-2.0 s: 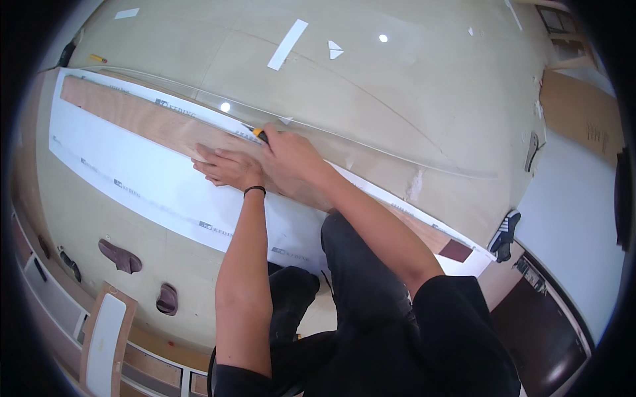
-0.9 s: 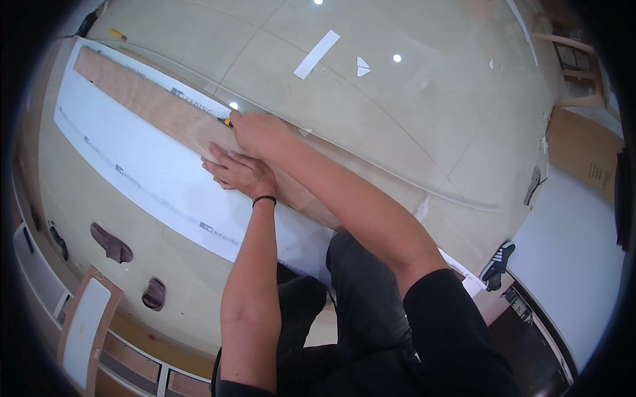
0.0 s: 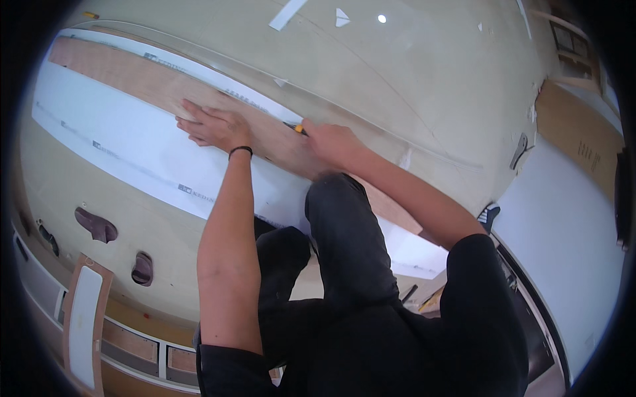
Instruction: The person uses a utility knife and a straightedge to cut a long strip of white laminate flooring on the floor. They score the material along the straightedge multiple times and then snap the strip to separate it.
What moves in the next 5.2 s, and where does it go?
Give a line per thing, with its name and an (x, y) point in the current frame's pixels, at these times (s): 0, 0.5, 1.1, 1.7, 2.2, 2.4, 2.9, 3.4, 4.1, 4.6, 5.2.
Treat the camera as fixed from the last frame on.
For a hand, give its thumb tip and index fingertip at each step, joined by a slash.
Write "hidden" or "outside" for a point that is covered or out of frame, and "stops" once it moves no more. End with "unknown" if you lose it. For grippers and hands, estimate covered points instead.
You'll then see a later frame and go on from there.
yellow and black utility knife: (300, 129) (378, 180) (403, 198) (370, 168) (213, 79) (208, 81) (207, 82) (316, 138) (411, 205) (350, 150) (201, 78)
right hand: (310, 138)/(311, 131) (379, 187)/(384, 183) (405, 205)/(408, 200) (367, 177)/(370, 163) (223, 92)/(229, 82) (214, 90)/(221, 82) (213, 104)/(222, 87) (320, 149)/(327, 142) (414, 212)/(417, 206) (346, 162)/(351, 148) (211, 88)/(216, 80)

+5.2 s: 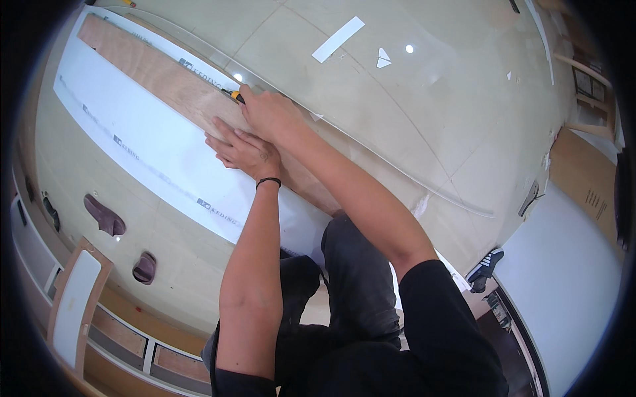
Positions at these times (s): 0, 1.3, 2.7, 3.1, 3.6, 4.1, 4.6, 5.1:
yellow and black utility knife: (237, 96) (380, 208) (272, 126) (313, 157) (376, 206) (401, 226) (411, 238) (409, 230)
right hand: (246, 109)/(251, 101) (383, 218)/(386, 210) (279, 137)/(286, 130) (323, 169)/(325, 163) (379, 217)/(383, 211) (401, 235)/(408, 229) (394, 245)/(412, 234) (397, 240)/(409, 230)

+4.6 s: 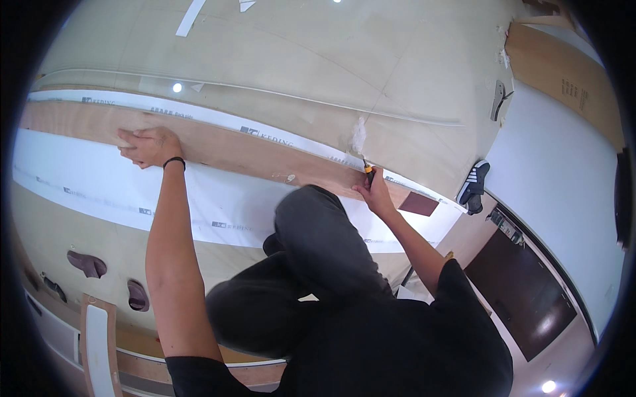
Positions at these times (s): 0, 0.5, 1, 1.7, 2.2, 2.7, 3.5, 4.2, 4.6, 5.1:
yellow and black utility knife: (370, 174) (364, 165) (284, 122) (177, 116) (164, 114) (167, 114) (297, 146) (384, 179) (215, 121) (183, 116)
left hand: (135, 129)/(117, 131) (151, 128)/(130, 135) (170, 139)/(149, 145) (170, 140)/(150, 149) unknown
right hand: (353, 186)/(370, 169) (354, 180)/(365, 165) (286, 134)/(293, 124) (186, 125)/(193, 115) (173, 120)/(178, 113) (179, 133)/(182, 113) (302, 154)/(308, 146) (388, 186)/(391, 179) (223, 132)/(231, 121) (197, 124)/(200, 115)

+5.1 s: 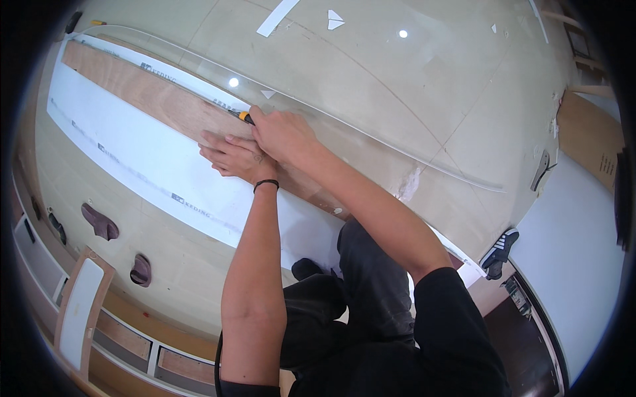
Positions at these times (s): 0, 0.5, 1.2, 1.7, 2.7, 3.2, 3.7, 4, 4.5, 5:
yellow and black utility knife: (245, 117) (258, 124) (383, 203) (426, 233) (337, 157) (311, 156) (306, 153) (303, 154) (366, 193) (396, 214)
right hand: (258, 130)/(263, 122) (264, 137)/(275, 128) (384, 211)/(390, 204) (428, 240)/(432, 233) (331, 165)/(338, 155) (310, 162)/(319, 152) (310, 162)/(316, 155) (314, 167)/(316, 158) (373, 203)/(376, 199) (400, 222)/(404, 218)

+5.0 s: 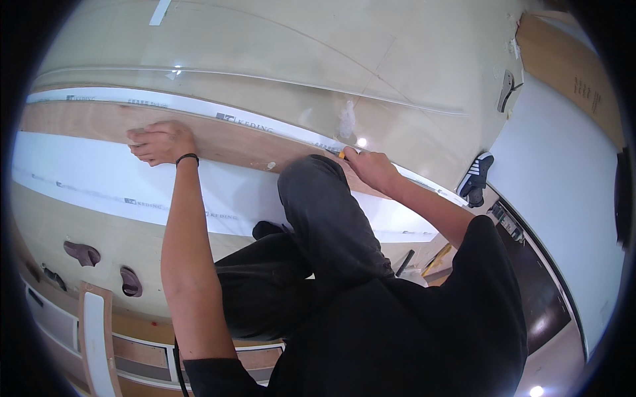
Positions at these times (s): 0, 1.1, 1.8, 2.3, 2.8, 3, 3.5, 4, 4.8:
yellow and black utility knife: (342, 155) (241, 123) (258, 128) (330, 151) (388, 172) (386, 167) (274, 123) (264, 118) (328, 165)
left hand: (148, 124)/(128, 133) (148, 127)/(128, 135) (149, 127)/(129, 135) (149, 125)/(128, 134) (147, 125)/(128, 134) (147, 124)/(127, 133) (149, 125)/(128, 133) (153, 123)/(132, 131) (135, 118)/(120, 124)
right hand: (348, 162)/(352, 157) (248, 132)/(254, 122) (268, 138)/(272, 128) (333, 157)/(338, 151) (389, 181)/(393, 173) (382, 173)/(385, 161) (270, 131)/(276, 120) (267, 124)/(270, 108) (320, 175)/(329, 155)

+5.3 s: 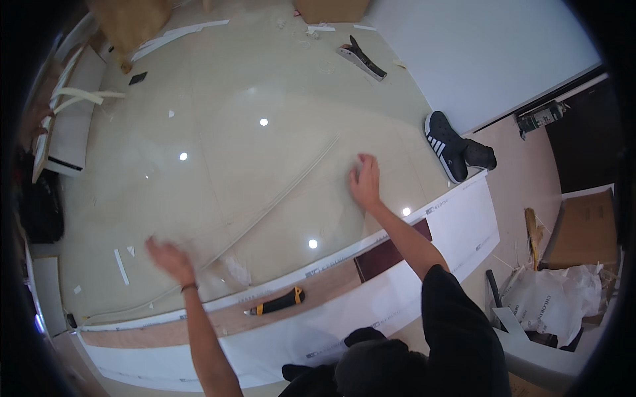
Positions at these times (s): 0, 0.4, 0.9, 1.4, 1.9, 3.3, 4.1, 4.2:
yellow and black utility knife: (277, 303) (277, 303) (277, 303) (277, 303) (277, 303) (271, 303) (320, 255) (322, 256)
metal hand tool with black handle: (362, 60) (362, 60) (362, 78) (201, 96) (66, 217) hidden hidden hidden
left hand: (166, 243)/(152, 238) (237, 174)/(222, 165) (242, 172)/(227, 162) (182, 355)/(166, 344) outside (229, 361)/(211, 355) (196, 312)/(185, 335) (196, 312)/(186, 335)
right hand: (354, 171)/(360, 156) (362, 96)/(395, 78) (355, 93)/(376, 96) (190, 122)/(206, 132) (68, 229)/(81, 228) (278, 296)/(265, 282) (329, 262)/(325, 245) (329, 263)/(325, 246)

